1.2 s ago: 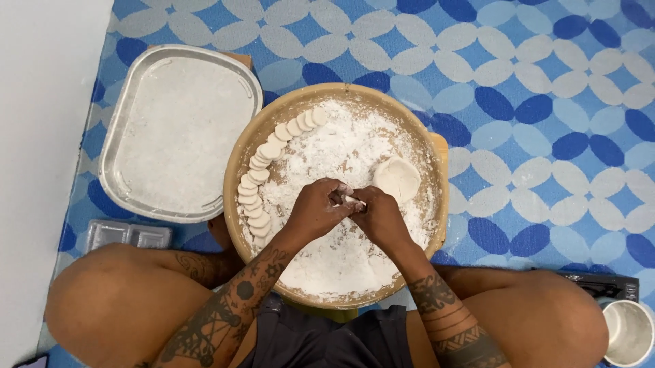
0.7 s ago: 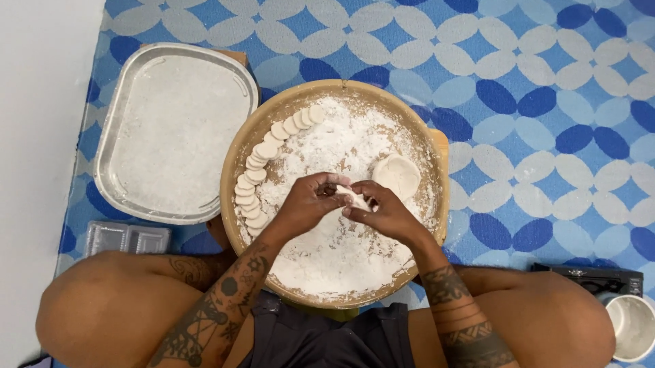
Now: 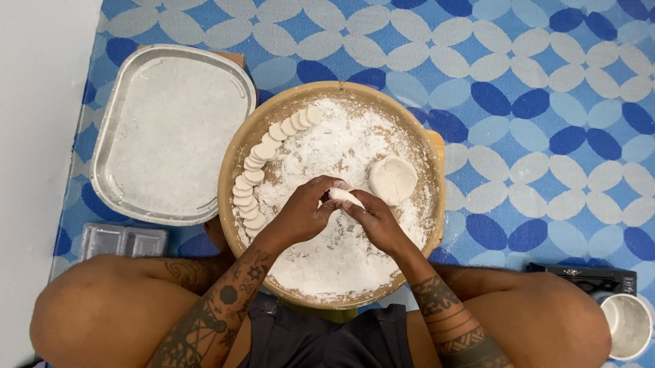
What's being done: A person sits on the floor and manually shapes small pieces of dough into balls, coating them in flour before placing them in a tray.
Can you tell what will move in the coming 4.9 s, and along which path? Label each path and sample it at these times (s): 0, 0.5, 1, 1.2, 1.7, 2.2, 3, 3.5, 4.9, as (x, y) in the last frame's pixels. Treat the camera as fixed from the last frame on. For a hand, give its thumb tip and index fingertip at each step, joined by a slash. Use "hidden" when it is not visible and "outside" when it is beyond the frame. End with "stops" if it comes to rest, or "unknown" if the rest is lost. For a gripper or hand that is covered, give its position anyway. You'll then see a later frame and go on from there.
small white dough piece: (344, 196) (349, 193) (355, 191) (343, 196) (325, 192) (342, 190) (346, 189) (339, 183) (351, 168)
left hand: (340, 202)/(345, 186) (347, 201)/(348, 192) (351, 197)/(350, 202) (348, 199)/(349, 206) (335, 192)/(333, 185) (346, 193)/(340, 190) (353, 202)/(346, 177) (332, 174)/(332, 195) (350, 174)/(341, 161)
right hand: (339, 201)/(334, 203) (353, 195)/(348, 204) (361, 188)/(357, 199) (400, 169)/(395, 173) (374, 195)/(402, 182) (348, 189)/(347, 183) (354, 179)/(351, 188) (335, 199)/(344, 175) (366, 161)/(360, 163)

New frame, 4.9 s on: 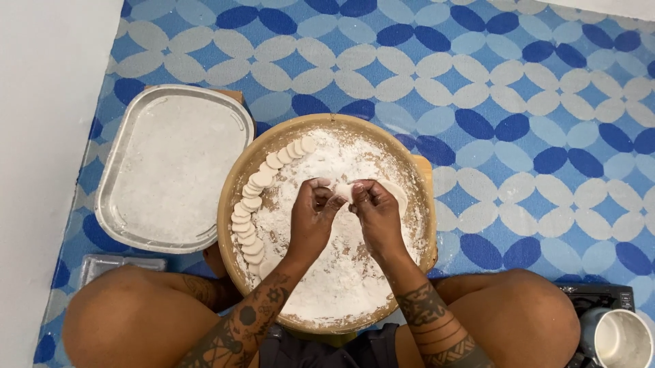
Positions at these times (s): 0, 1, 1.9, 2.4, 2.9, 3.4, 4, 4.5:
small white dough piece: (343, 191) (343, 197) (345, 202) (343, 205) (339, 203) (342, 200) stops
left hand: (342, 196)/(333, 185) (343, 206)/(348, 202) (335, 199)/(342, 201) (355, 213)/(345, 200) (339, 204)/(342, 209) (342, 206)/(336, 201) (331, 196)/(331, 192) (332, 199)/(335, 202)
right hand: (356, 185)/(352, 187) (346, 198)/(345, 189) (341, 206)/(343, 190) (347, 200)/(348, 198) (356, 195)/(361, 191) (345, 202)/(340, 199) (331, 206)/(336, 192) (331, 212)/(342, 191)

